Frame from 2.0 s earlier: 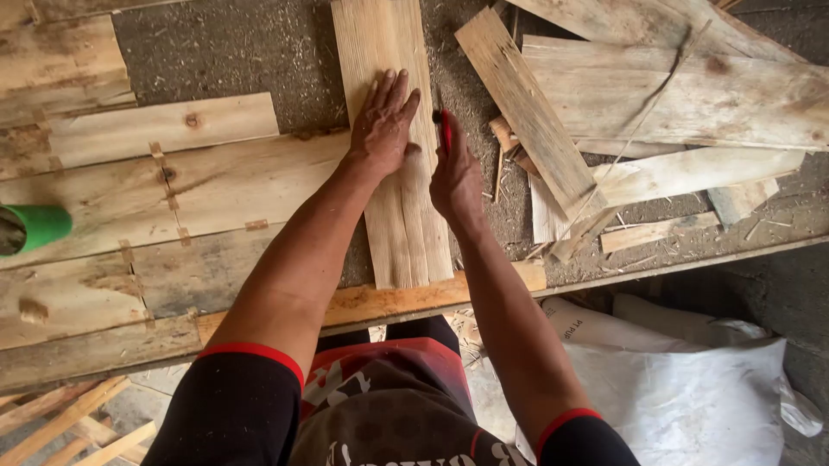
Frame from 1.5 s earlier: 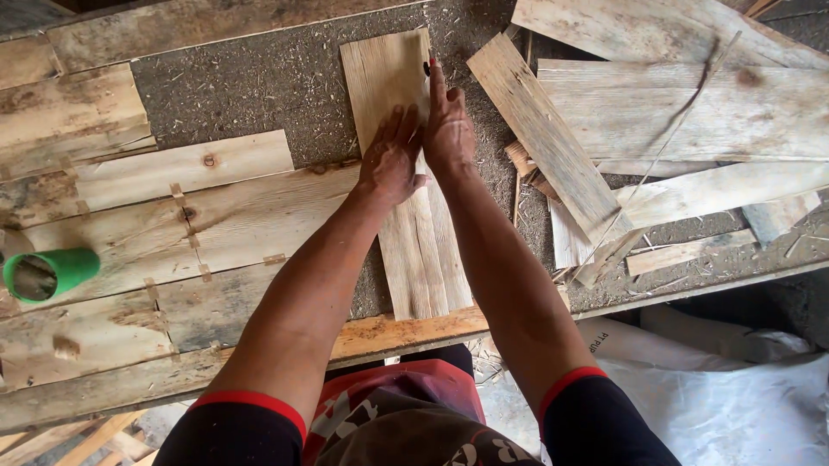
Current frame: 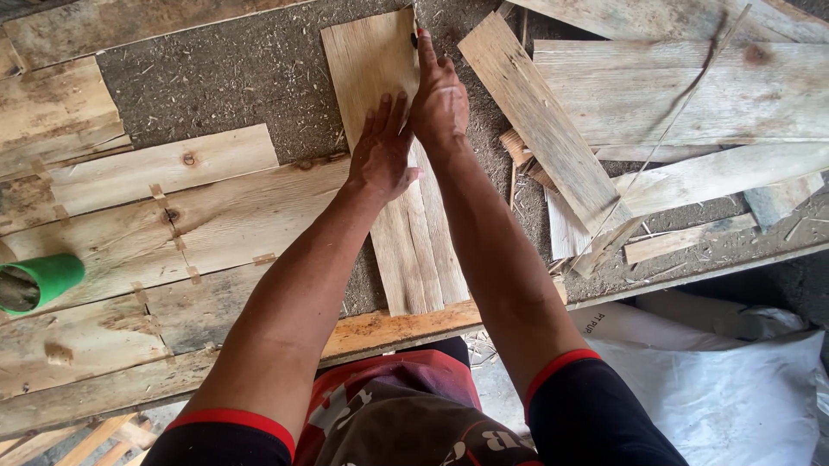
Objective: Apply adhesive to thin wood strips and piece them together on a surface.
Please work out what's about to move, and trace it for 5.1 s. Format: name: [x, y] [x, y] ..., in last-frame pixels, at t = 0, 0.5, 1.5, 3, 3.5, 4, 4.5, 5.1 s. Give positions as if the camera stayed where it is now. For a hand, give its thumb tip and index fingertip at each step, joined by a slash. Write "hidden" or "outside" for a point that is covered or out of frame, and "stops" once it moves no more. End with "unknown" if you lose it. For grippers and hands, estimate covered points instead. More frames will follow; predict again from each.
red utility knife: [420, 39] [420, 46] [427, 74] [434, 115] [439, 139] [444, 113] [434, 104] [466, 121]
right hand: [441, 96]/[429, 31] [429, 107]/[430, 38] [453, 133]/[433, 70] [456, 168]/[441, 112] [460, 192]/[446, 137] [470, 161]/[453, 107] [449, 160]/[444, 101] [476, 166]/[477, 114]

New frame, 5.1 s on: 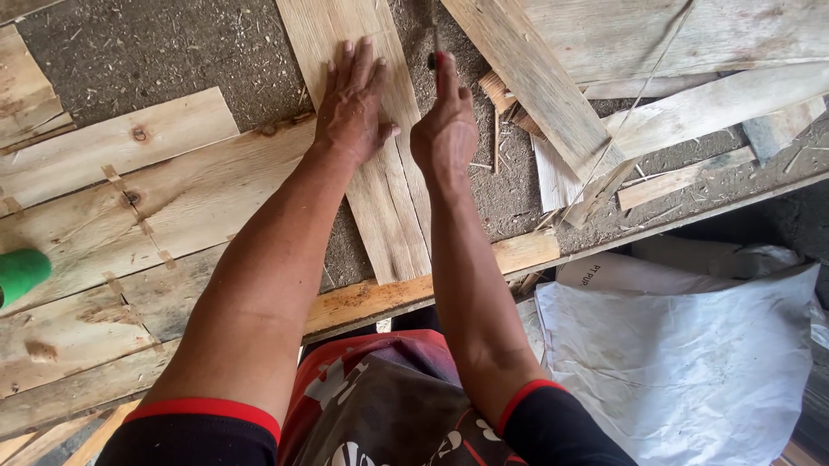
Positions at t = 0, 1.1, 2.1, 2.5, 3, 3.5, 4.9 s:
red utility knife: [437, 60] [392, 39] [399, 55] [401, 57] [407, 58] [400, 52] [399, 68]
left hand: [398, 133]/[379, 53] [386, 118]/[379, 48] [391, 127]/[378, 49] stops
right hand: [451, 112]/[447, 50] [415, 105]/[405, 37] [419, 115]/[407, 50] [424, 116]/[411, 51] [434, 97]/[412, 44] [421, 91]/[409, 41] [425, 95]/[403, 56]

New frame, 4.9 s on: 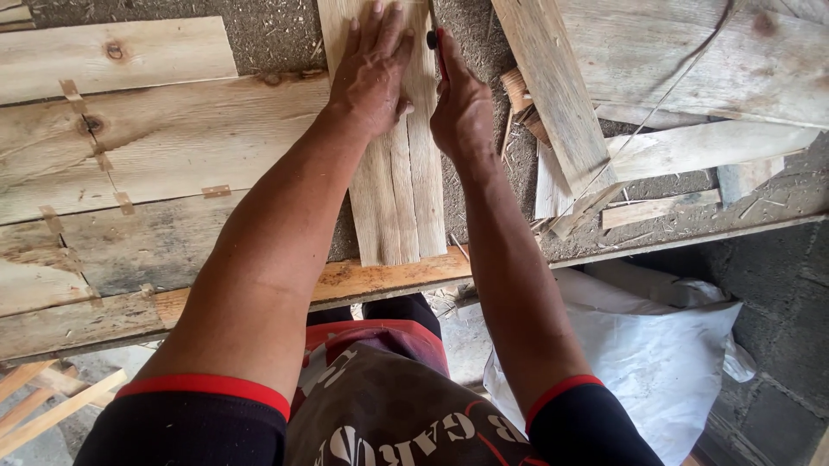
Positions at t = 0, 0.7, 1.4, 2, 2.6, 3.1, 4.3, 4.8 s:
red utility knife: [437, 44] [436, 57] [440, 79] [440, 104] [442, 125] [442, 144] [450, 167] [447, 172]
left hand: [411, 109]/[412, 26] [406, 111]/[413, 25] [402, 97]/[413, 17] [416, 103]/[410, 15] [409, 95]/[412, 13] [409, 92]/[409, 11] [352, 141]/[335, 130] [367, 182]/[361, 170]
right hand: [456, 78]/[445, 32] [453, 105]/[448, 51] [457, 128]/[446, 74] [454, 153]/[451, 99] [454, 180]/[454, 124] [455, 196]/[455, 142] [461, 210]/[459, 163] [456, 208]/[460, 168]

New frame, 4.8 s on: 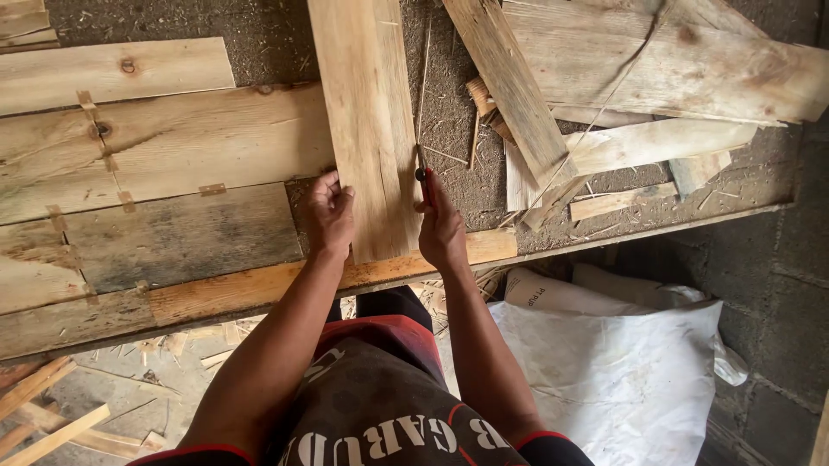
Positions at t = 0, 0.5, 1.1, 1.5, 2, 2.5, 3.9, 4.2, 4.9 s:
red utility knife: [422, 175] [429, 165] [415, 107] [411, 88] [410, 97] [413, 111] [419, 144] [420, 151] [423, 179]
wide pale wood veneer strip: [368, 110] [358, 80] [358, 74] stops
left hand: [351, 188]/[345, 178] [337, 129]/[328, 116] [386, 119]/[401, 93] [401, 152]/[397, 94] [400, 153]/[396, 94] [407, 157]/[399, 91] [372, 127]/[402, 91] [395, 150]/[399, 92] [401, 154]/[400, 91]
right hand: [433, 206]/[433, 170] [435, 194]/[435, 155] [423, 134]/[419, 100] [429, 118]/[423, 79] [419, 135]/[418, 90] [427, 149]/[420, 105] [436, 189]/[427, 142] [435, 193]/[428, 147] [438, 224]/[434, 176]

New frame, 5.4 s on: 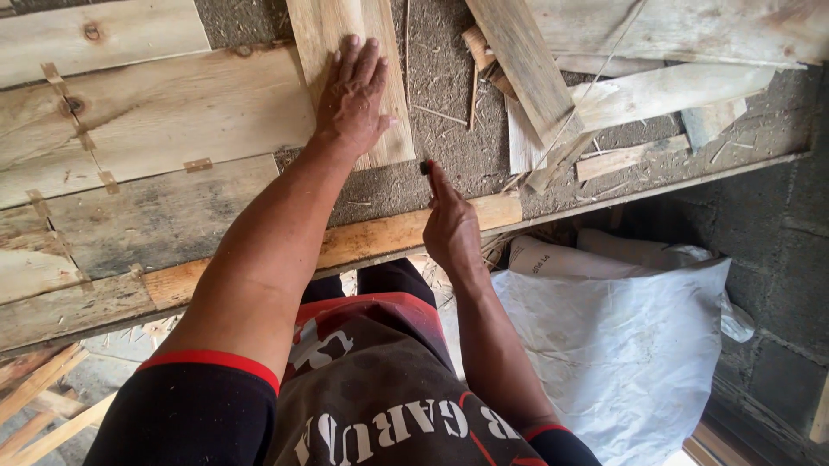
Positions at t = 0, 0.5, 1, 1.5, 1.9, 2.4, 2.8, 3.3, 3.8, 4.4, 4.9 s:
red utility knife: [427, 167] [423, 97] [413, 83] [414, 106] [420, 102] [421, 122] [419, 125] [417, 143] [418, 157] [422, 180] [422, 115]
left hand: [395, 118]/[384, 49] [400, 139]/[383, 49] [369, 102]/[388, 43] [400, 139]/[385, 47] [400, 133]/[383, 49] [391, 135]/[384, 50] [396, 126]/[382, 50] [404, 127]/[383, 47] [400, 128]/[382, 46] stops
right hand: [441, 202]/[434, 159] [432, 125]/[427, 84] [424, 114]/[414, 74] [423, 130]/[414, 93] [430, 121]/[415, 93] [430, 143]/[417, 111] [424, 151]/[417, 114] [425, 179]/[418, 137] [429, 196]/[422, 151] [428, 221]/[422, 174] [424, 140]/[416, 105]

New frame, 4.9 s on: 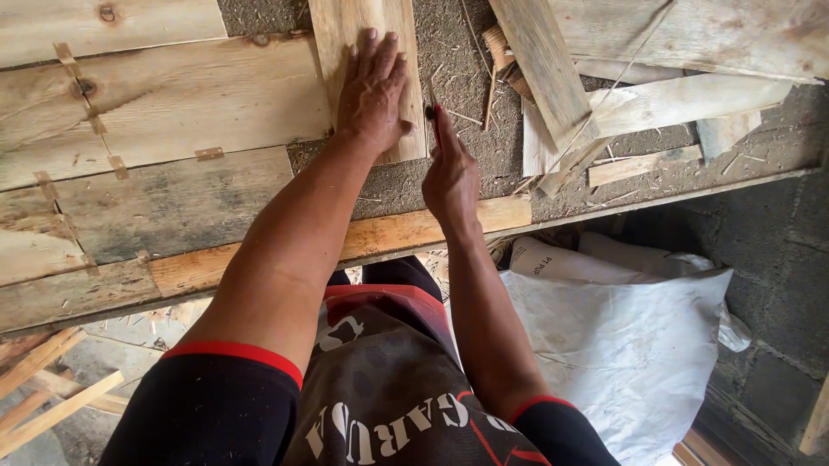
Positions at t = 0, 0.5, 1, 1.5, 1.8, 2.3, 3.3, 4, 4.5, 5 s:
red utility knife: [434, 114] [426, 108] [429, 122] [463, 158] [514, 92] [519, 114] [519, 114] [519, 114] hidden hidden
wide pale wood veneer strip: [364, 26] [365, 27] [367, 23] [367, 18] [364, 14] [370, 10] [294, 51] [107, 15] outside outside
left hand: [415, 133]/[400, 47] [391, 95]/[404, 36] [410, 104]/[406, 36] [417, 129]/[407, 42] [416, 132]/[402, 53] [343, 159]/[325, 147] [278, 125]/[278, 121] [61, 45]/[60, 41] [13, 44]/[6, 38] outside
right hand: [444, 143]/[438, 108] [438, 140]/[431, 101] [441, 164]/[436, 121] [469, 196]/[471, 158] [510, 158]/[520, 104] [463, 116]/[441, 86] [412, 202]/[410, 181] [320, 6]/[319, 10] outside outside

